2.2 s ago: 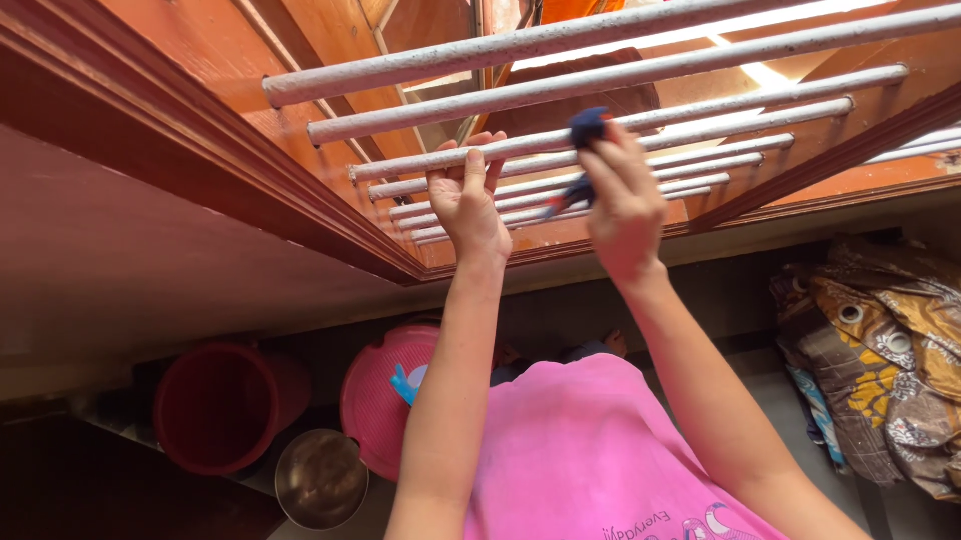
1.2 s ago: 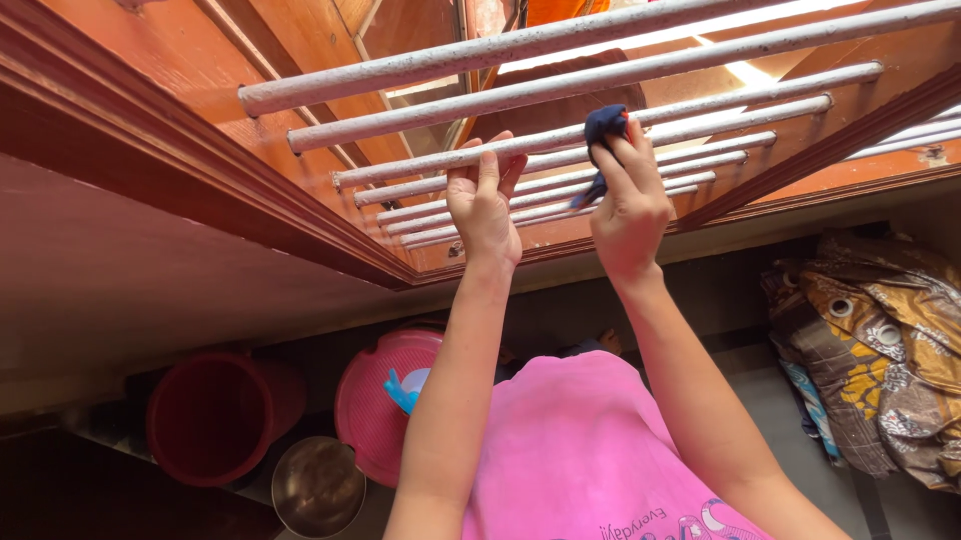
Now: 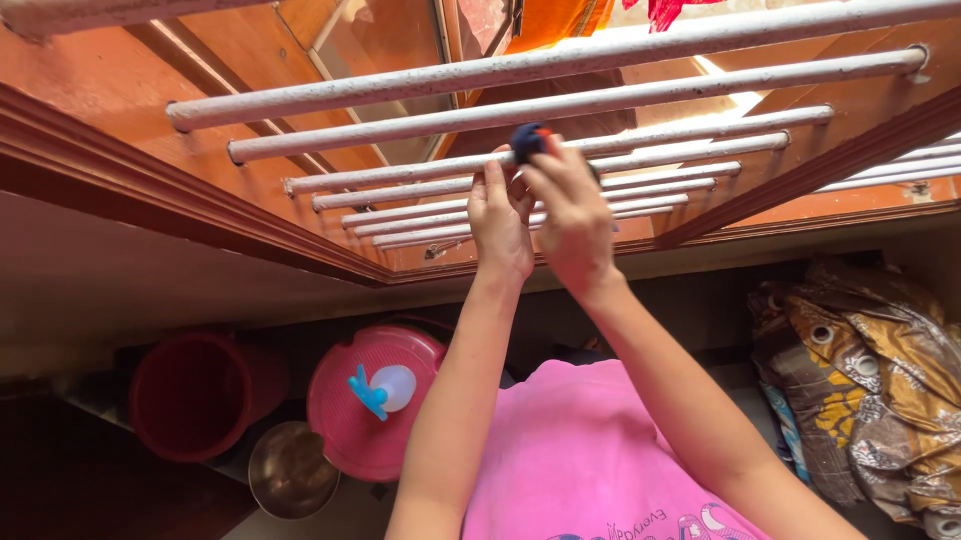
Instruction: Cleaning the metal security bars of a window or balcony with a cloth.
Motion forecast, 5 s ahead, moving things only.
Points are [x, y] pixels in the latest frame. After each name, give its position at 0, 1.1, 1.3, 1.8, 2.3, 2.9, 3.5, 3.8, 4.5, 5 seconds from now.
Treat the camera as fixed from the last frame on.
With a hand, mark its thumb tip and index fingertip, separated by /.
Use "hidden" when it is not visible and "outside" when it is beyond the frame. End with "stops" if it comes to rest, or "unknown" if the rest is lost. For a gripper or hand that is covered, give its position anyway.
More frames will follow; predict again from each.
dark blue patterned cloth: [532, 144] [576, 139] [632, 132] [622, 129] [597, 127] [507, 130] [419, 142] [414, 146] [300, 174] [259, 178]
left hand: [492, 162]/[508, 152] [526, 158]/[543, 144] [530, 154]/[547, 141] [532, 152]/[550, 138] [510, 160]/[517, 145] [439, 160]/[440, 142] [388, 167]/[384, 153] [351, 168]/[347, 155] [297, 202]/[306, 189] [286, 218]/[299, 190]
right hand: [558, 179]/[536, 159] [593, 185]/[575, 160] [640, 175]/[621, 147] [633, 169]/[617, 144] [611, 157]/[593, 129] [527, 165]/[507, 139] [447, 180]/[421, 157] [441, 193]/[407, 166] [328, 214]/[294, 192] [271, 234]/[243, 196]

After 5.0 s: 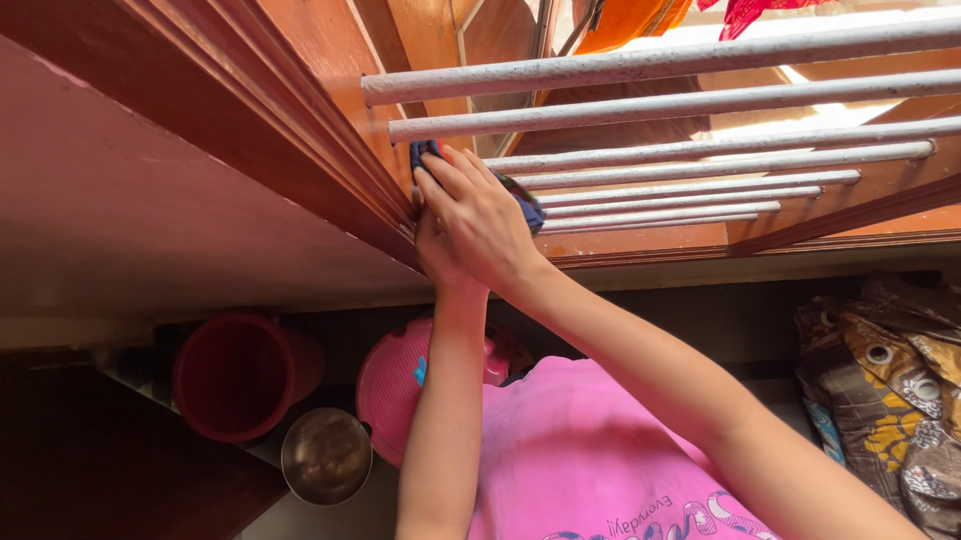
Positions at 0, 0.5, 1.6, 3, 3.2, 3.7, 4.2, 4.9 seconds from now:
dark blue patterned cloth: [432, 154] [428, 158] [418, 172] [441, 222] [446, 215] [478, 217] [523, 211] [633, 130]
left hand: [428, 199]/[444, 171] [428, 205]/[436, 172] [429, 206]/[440, 192] [417, 229]/[433, 200] [428, 222]/[442, 195] [434, 199]/[445, 166] [478, 169]/[490, 135] [560, 152]/[583, 130]
right hand: [434, 212]/[415, 172] [434, 215]/[416, 170] [425, 193]/[421, 158] [450, 187]/[447, 166] [451, 190]/[446, 164] [493, 191]/[497, 163] [543, 185]/[547, 154] [651, 181]/[653, 133]

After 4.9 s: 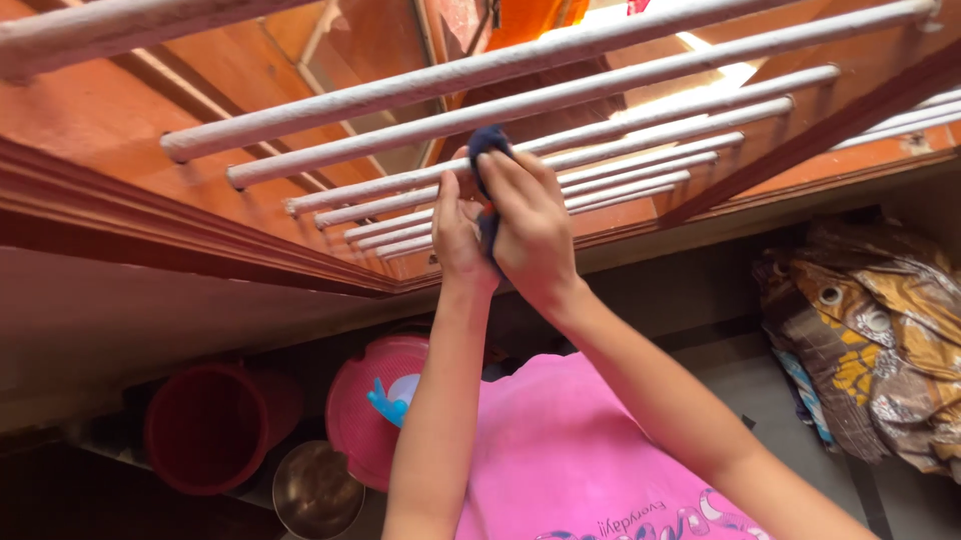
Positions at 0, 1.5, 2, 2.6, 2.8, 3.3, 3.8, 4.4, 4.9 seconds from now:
dark blue patterned cloth: [488, 154] [626, 133] [659, 152] [662, 153] [621, 129] [593, 131] [644, 127] [739, 125] [811, 98]
left hand: [449, 176]/[471, 150] [571, 154]/[598, 137] [555, 168]/[556, 164] [565, 167]/[570, 156] [557, 171]/[568, 156] [557, 164]/[564, 144] [580, 158]/[604, 149] [612, 151]/[639, 145] [667, 137]/[698, 133]
right hand: [520, 201]/[506, 155] [624, 183]/[619, 148] [567, 164]/[558, 144] [568, 163]/[560, 153] [617, 168]/[601, 140] [596, 185]/[582, 152] [655, 173]/[636, 140] [726, 155]/[719, 120] [794, 150]/[795, 101]

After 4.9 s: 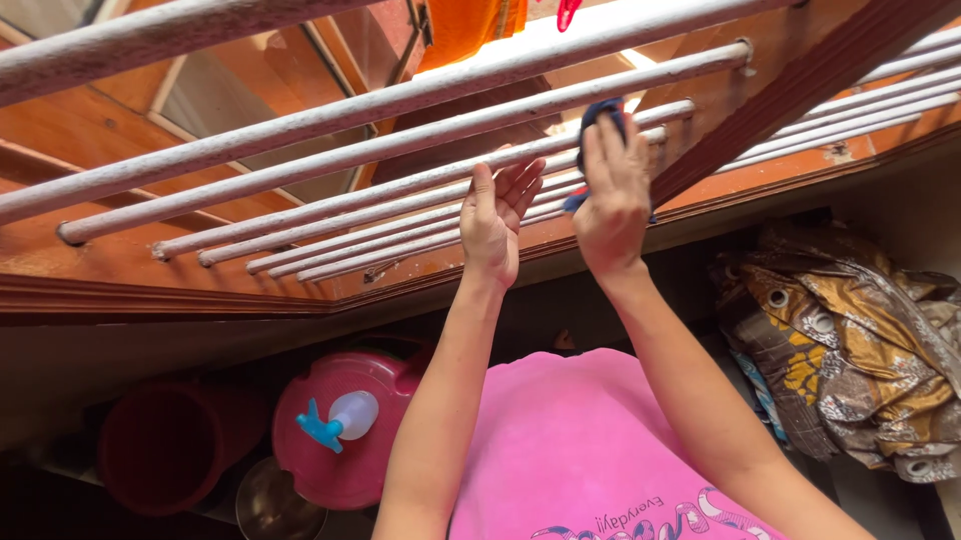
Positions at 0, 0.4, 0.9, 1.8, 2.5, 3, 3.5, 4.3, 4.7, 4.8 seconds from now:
dark blue patterned cloth: [601, 126] [624, 119] [638, 107] [660, 149] [608, 163] [597, 166] [573, 162] [536, 219] [489, 215] [521, 219]
left hand: [481, 167]/[514, 161] [539, 151]/[576, 136] [573, 144]/[610, 131] [577, 150]/[608, 143] [510, 182]/[533, 174] [496, 186]/[487, 181] [452, 195]/[442, 188] stops
right hand: [597, 175]/[584, 130] [641, 144]/[646, 91] [638, 133]/[658, 83] [675, 182]/[659, 147] [628, 178]/[620, 145] [619, 177]/[605, 141] [601, 181]/[578, 151] [560, 191]/[539, 168] [512, 206]/[487, 185] [545, 191]/[523, 169]

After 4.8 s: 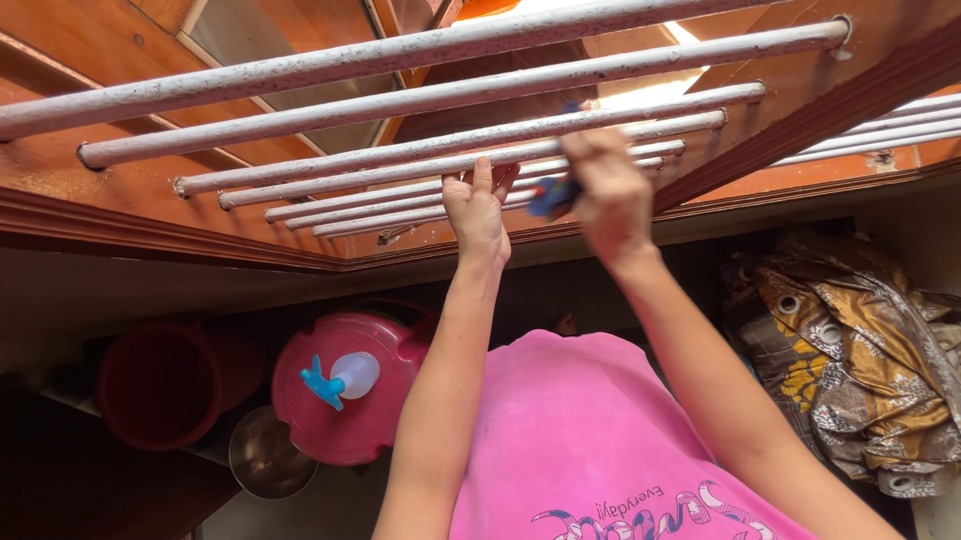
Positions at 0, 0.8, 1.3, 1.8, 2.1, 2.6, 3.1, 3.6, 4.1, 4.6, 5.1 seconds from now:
dark blue patterned cloth: [556, 191] [525, 150] [501, 157] [493, 153] [476, 206] [481, 202] [446, 200] [389, 204] [348, 180] [340, 173] [370, 180]
left hand: [484, 160]/[477, 150] [491, 158]/[481, 144] [427, 172]/[439, 162] [399, 168]/[390, 153] [396, 167]/[385, 150] [394, 169]/[384, 152] [342, 167]/[362, 150] [330, 170]/[341, 156] stops
right hand: [584, 164]/[566, 139] [559, 179]/[538, 148] [523, 197]/[497, 161] [511, 199]/[484, 158] [515, 195]/[497, 161] [529, 199]/[504, 155] [481, 195]/[454, 159] [417, 207]/[389, 182] [371, 216]/[343, 187] [350, 212]/[328, 183] [356, 213]/[325, 179]

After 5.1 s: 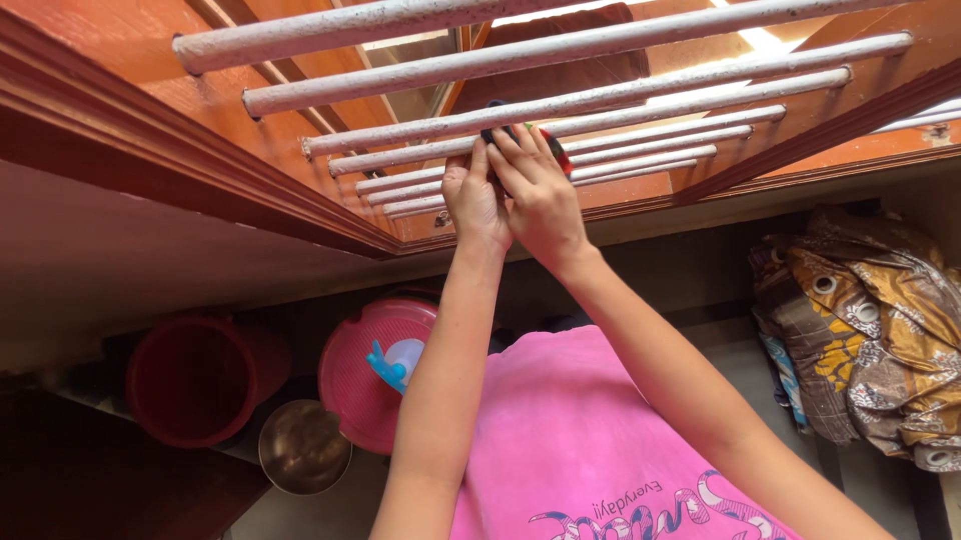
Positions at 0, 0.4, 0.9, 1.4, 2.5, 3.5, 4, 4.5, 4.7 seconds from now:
dark blue patterned cloth: [541, 144] [552, 129] [586, 134] [518, 180] [438, 167] [419, 164] [417, 167] [416, 168] [431, 167]
left hand: [478, 139]/[476, 124] [486, 140]/[479, 124] [427, 138]/[423, 125] [417, 146]/[418, 137] [357, 173]/[373, 152] [337, 184]/[354, 151] [336, 198]/[352, 163] [325, 206]/[347, 155] [328, 205]/[349, 162]
right hand: [519, 179]/[496, 143] [574, 156]/[559, 123] [605, 156]/[588, 114] [536, 164]/[522, 131] [406, 212]/[377, 178] [380, 216]/[349, 189] [368, 218]/[341, 177] [362, 218]/[337, 174] [356, 193]/[331, 152]

